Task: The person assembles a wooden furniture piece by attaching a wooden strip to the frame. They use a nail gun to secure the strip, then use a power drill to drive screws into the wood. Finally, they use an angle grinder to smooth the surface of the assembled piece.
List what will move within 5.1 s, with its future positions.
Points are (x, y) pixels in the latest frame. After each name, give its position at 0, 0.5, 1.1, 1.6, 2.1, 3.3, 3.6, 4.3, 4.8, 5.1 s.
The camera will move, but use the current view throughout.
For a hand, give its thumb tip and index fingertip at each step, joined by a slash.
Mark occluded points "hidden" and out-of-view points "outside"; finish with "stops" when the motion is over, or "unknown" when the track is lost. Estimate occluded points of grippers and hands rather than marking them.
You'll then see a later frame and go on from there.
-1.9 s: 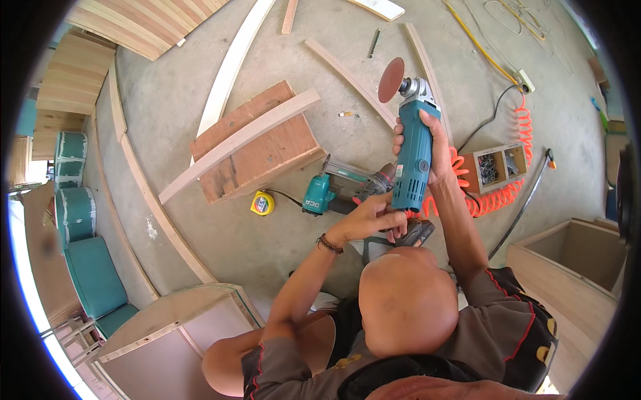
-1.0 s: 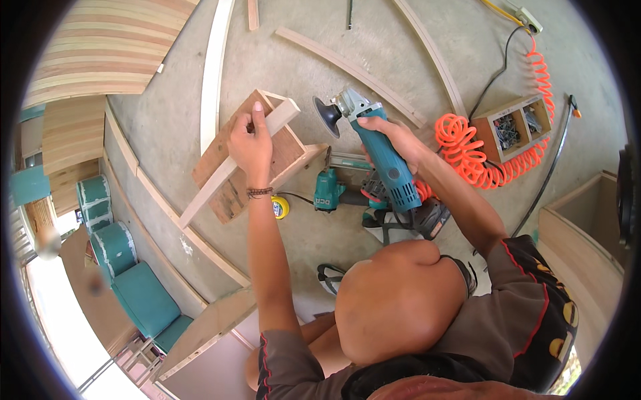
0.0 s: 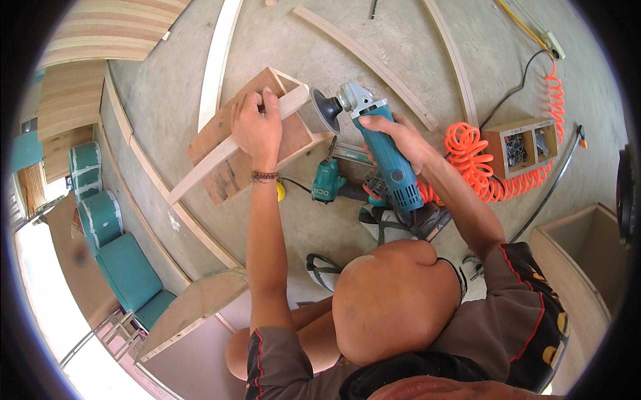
teal angle grinder: (384, 146) (380, 141) (377, 139) (377, 140) (376, 140) (415, 125) (415, 106) (413, 72) (422, 71) (411, 69)
pale wooden strip: (234, 141) (234, 141) (235, 142) (234, 142) (234, 142) (235, 141) (235, 141) (236, 144) (186, 106) (129, 251)
left hand: (269, 92)/(265, 110) (269, 92)/(264, 111) (269, 93)/(265, 111) (269, 94)/(266, 111) (268, 93)/(264, 112) (428, 198)/(404, 190) (443, 163)/(421, 148) (246, 148)/(224, 131) (185, 163)/(169, 153) (94, 276)/(94, 241)
right hand: (364, 120)/(368, 131) (362, 114)/(364, 124) (359, 110)/(363, 123) (359, 111)/(362, 125) (359, 109)/(362, 125) (422, 91)/(405, 100) (424, 79)/(400, 89) (402, 71)/(407, 72) (418, 78)/(433, 68) (332, 154)/(332, 140)

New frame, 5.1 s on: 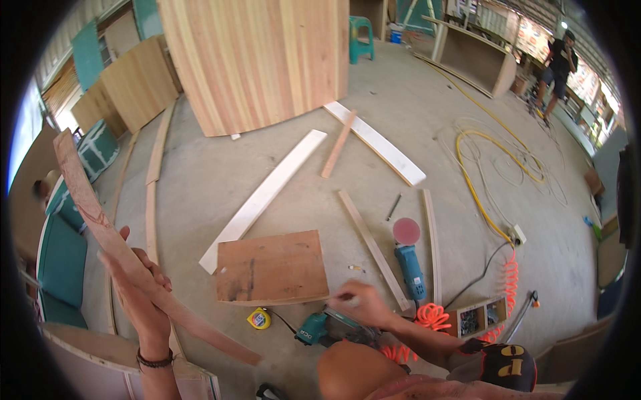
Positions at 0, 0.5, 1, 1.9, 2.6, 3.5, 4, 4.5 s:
pale wooden strip: (135, 268) (112, 334) (137, 320) (112, 334) stops
left hand: (112, 250)/(126, 229) (55, 316)/(49, 297) unknown
right hand: (338, 303)/(340, 294) (211, 385)/(202, 366) (197, 377)/(192, 363) (208, 378)/(209, 364) stops

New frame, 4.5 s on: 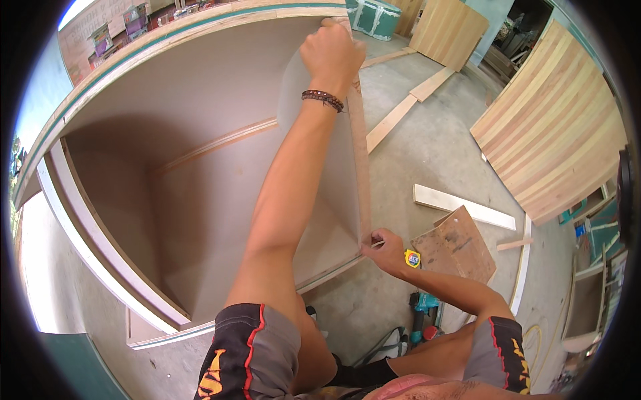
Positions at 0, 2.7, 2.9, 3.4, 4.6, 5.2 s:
pale wooden strip: (359, 130) (358, 183) (358, 183) (364, 151) (345, 138) (339, 146)
right hand: (362, 247)/(370, 240) (359, 249)/(365, 239) (362, 246)/(366, 241) (372, 247)/(374, 243) (361, 243)/(362, 241) (358, 242)/(357, 244)

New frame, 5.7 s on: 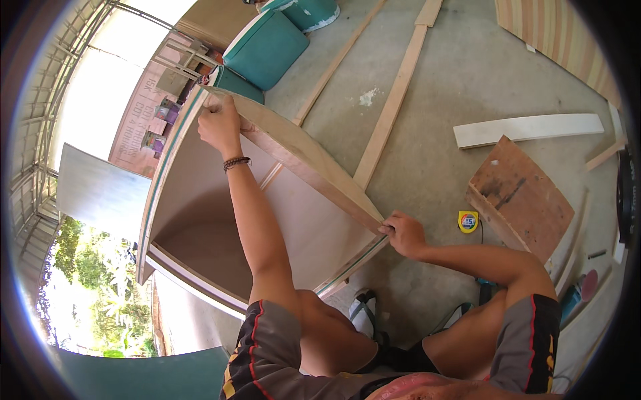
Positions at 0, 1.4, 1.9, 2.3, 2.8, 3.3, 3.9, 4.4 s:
pale wooden strip: (296, 166) (301, 159) (295, 154) (292, 150) (286, 155) (294, 154) (283, 197) (283, 197)
left hand: (229, 98)/(218, 112) (247, 90)/(232, 99) (249, 89)/(233, 97) (247, 89)/(232, 95) (227, 91)/(231, 92) (222, 89)/(225, 94) (271, 75)/(259, 64) (397, 85)/(397, 69)
right hand: (382, 228)/(386, 229) (385, 233)/(399, 223) (388, 230)/(399, 223) (391, 229)/(402, 222) (390, 229)/(403, 223) (386, 229)/(395, 219) (426, 263)/(443, 243) (459, 276)/(479, 257)

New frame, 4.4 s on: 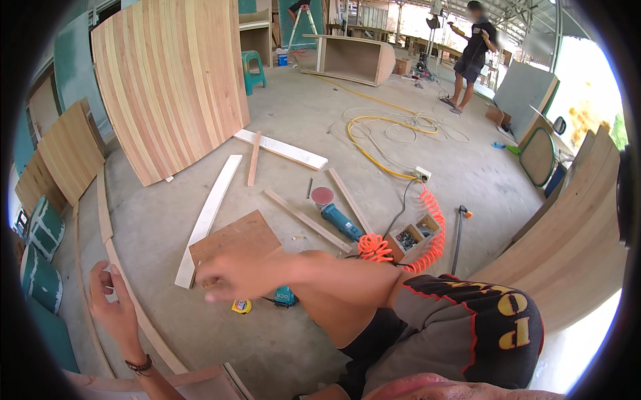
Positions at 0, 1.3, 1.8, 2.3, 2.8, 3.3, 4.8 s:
teal pneumatic nail gun: (285, 296) (285, 296) (285, 296) (285, 296) (285, 296) (285, 296) (303, 285)
orange coiled air hose: (401, 258) (401, 258) (372, 242) (376, 221) (371, 240) (388, 262) (388, 262)
left hand: (112, 269)/(107, 261) (88, 328)/(64, 305) unknown
right hand: (219, 298)/(216, 284) (339, 299)/(344, 288) (379, 272)/(386, 271) (382, 251)/(388, 248) (370, 269)/(380, 245) (346, 305)/(353, 287) (308, 302)/(309, 289)

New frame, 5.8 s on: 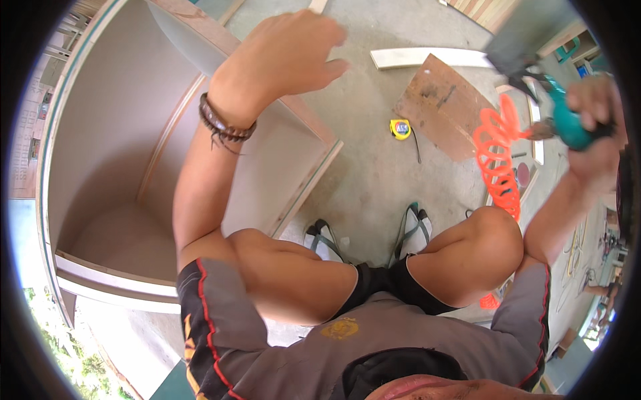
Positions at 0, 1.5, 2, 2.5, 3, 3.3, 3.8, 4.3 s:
pale wooden strip: (228, 43) (229, 91) (230, 86) (244, 86) (249, 88) (250, 84) (263, 91) (220, 55)
teal pneumatic nail gun: (561, 100) (380, 144) (378, 148) (370, 149) (368, 150) (368, 150) (368, 151) (408, 135)
orange coiled air hose: (498, 160) (450, 200) (447, 202) (440, 206) (416, 213) (416, 214) (412, 213) (419, 209)
left hand: (342, 69)/(336, 44) (305, 140)/(319, 124) (308, 139)/(321, 123) (309, 138)/(318, 122) (309, 137)/(314, 121) (308, 136)/(312, 122) (311, 138)/(314, 125) (271, 106)/(278, 79)
right hand: (601, 104)/(582, 103) (371, 186)/(362, 156) (374, 190)/(367, 161) (369, 189)/(369, 177) (372, 186)/(369, 169) (373, 184)/(370, 171) (375, 185)/(373, 176) (402, 169)/(405, 154)

